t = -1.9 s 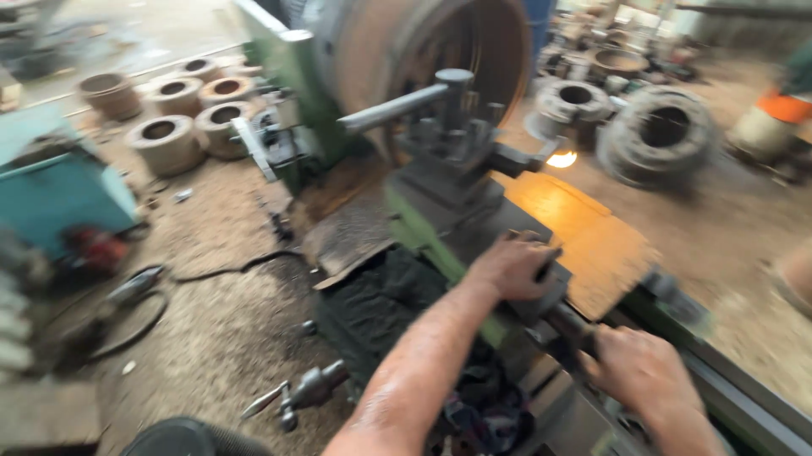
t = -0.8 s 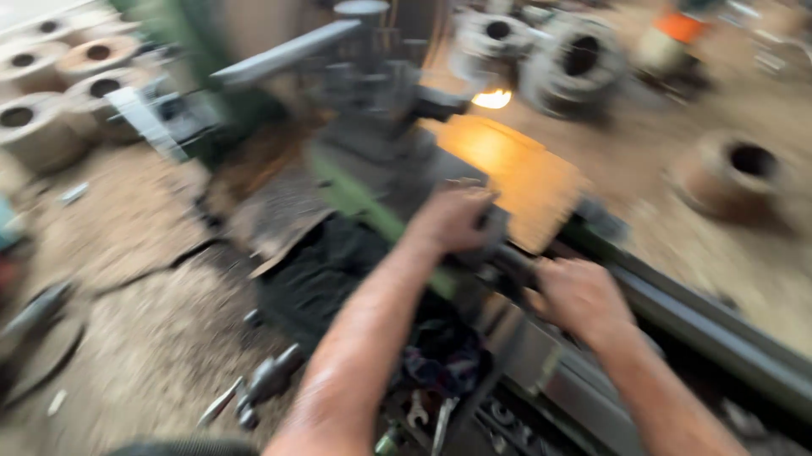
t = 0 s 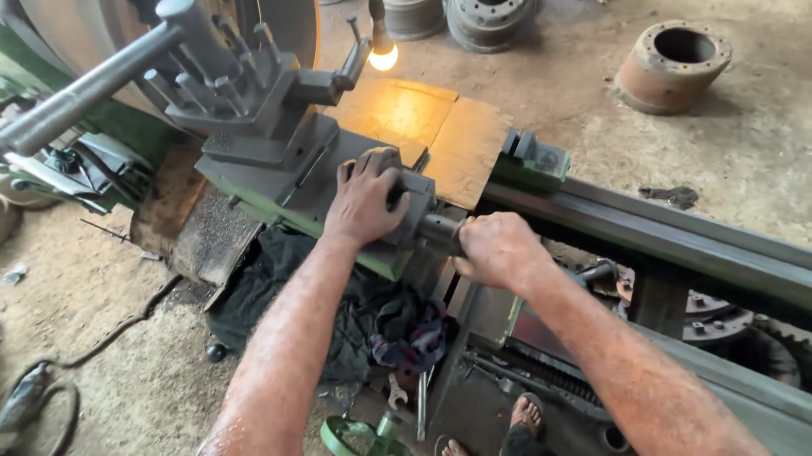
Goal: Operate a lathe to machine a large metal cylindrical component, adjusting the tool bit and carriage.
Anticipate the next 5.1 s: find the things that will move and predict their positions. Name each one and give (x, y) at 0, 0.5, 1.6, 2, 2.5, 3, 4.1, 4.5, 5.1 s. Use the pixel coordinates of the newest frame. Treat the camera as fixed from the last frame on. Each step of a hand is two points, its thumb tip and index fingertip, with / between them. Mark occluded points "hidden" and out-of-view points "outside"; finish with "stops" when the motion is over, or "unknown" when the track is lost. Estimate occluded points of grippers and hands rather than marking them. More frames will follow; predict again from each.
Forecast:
metal lathe feed crank handle: (462, 241) (481, 241) (479, 232) (477, 229) (475, 229) (473, 229) (474, 235) (472, 243) (473, 242)
left hand: (405, 198)/(395, 185) (407, 200)/(397, 158) (408, 196)/(388, 168) (407, 195)/(386, 169) (406, 194)/(385, 169) (407, 194)/(385, 170) (410, 194)/(390, 165) (408, 202)/(388, 168) (410, 201)/(393, 161)
right hand: (462, 260)/(477, 248) (496, 271)/(470, 216) (489, 262)/(476, 213) (488, 260)/(474, 212) (485, 261)/(473, 214) (483, 261)/(472, 213) (499, 261)/(474, 217) (493, 261)/(471, 223) (496, 266)/(470, 223)

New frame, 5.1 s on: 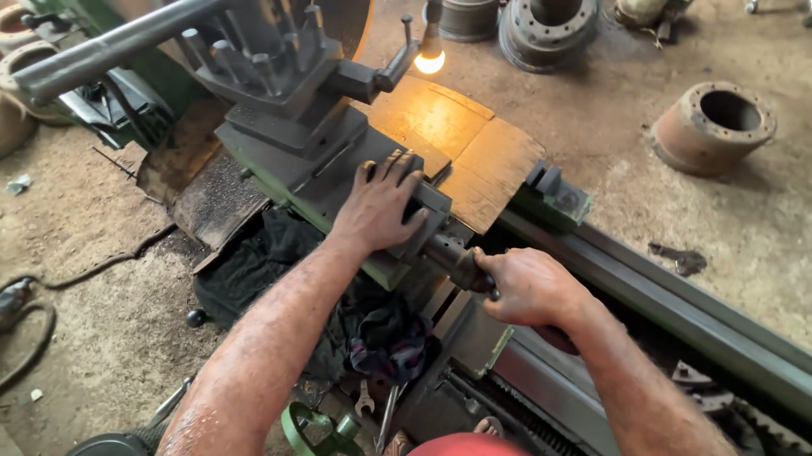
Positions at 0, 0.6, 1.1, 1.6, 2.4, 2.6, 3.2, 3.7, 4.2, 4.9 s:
left hand: (422, 215)/(415, 170) (381, 174)/(376, 157) (415, 209)/(416, 191) (423, 222)/(425, 197) (392, 170)/(386, 164) (388, 184)/(386, 156) (418, 206)/(412, 179) (419, 198)/(394, 157) (429, 218)/(418, 176) (429, 221)/(418, 178)
right hand: (495, 303)/(477, 252) (494, 303)/(478, 251) (495, 305)/(492, 276) (498, 305)/(494, 277) (495, 303)/(481, 252) (493, 302)/(480, 251) (492, 305)/(480, 257) stops

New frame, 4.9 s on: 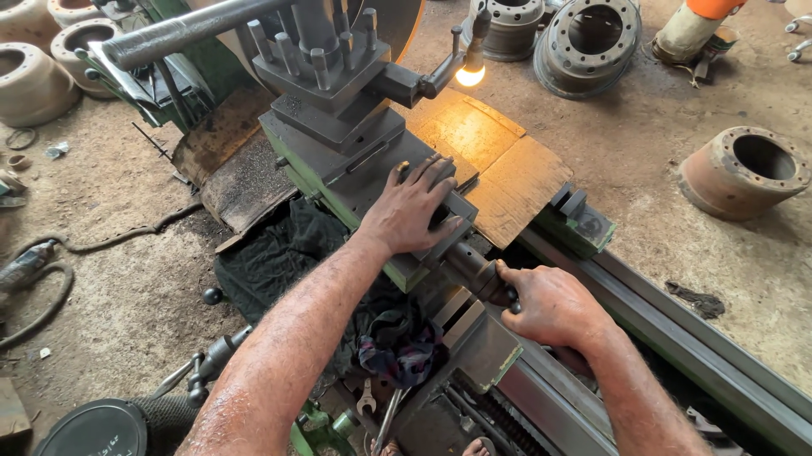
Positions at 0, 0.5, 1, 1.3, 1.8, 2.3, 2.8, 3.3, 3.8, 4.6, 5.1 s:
left hand: (456, 223)/(450, 180) (453, 210)/(443, 173) stops
right hand: (512, 314)/(501, 266) (514, 315)/(500, 263) (514, 318)/(501, 272) (514, 318)/(500, 269) (514, 317)/(499, 272) (511, 316)/(503, 289) (512, 313)/(501, 261) (515, 313)/(504, 261) (514, 313)/(502, 261) stops

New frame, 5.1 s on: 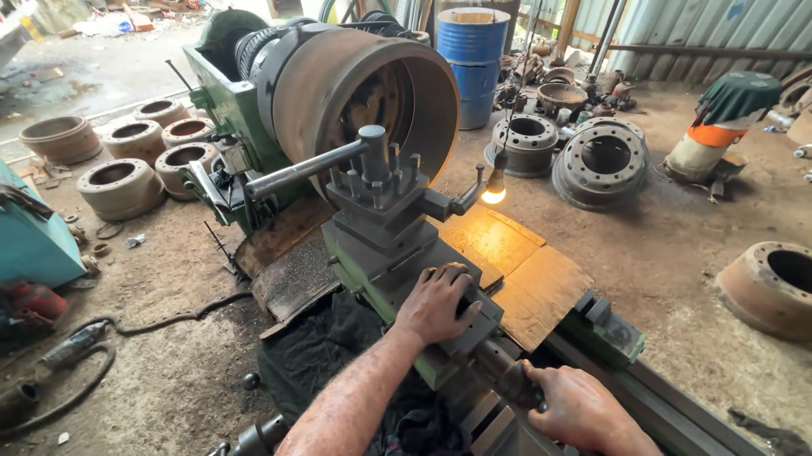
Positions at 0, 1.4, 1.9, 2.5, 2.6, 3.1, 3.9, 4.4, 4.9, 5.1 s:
left hand: (478, 307)/(466, 279) (478, 309)/(467, 280) (477, 307)/(466, 281) (467, 290)/(456, 270) (460, 282)/(447, 265) (446, 276)/(432, 261) (447, 278)/(438, 263) stops
right hand: (539, 415)/(526, 366) (542, 417)/(528, 367) (542, 420)/(527, 367) (540, 421)/(529, 368) (536, 422)/(528, 372) (530, 415)/(528, 365) (529, 411)/(531, 361) (521, 420)/(525, 365) stops

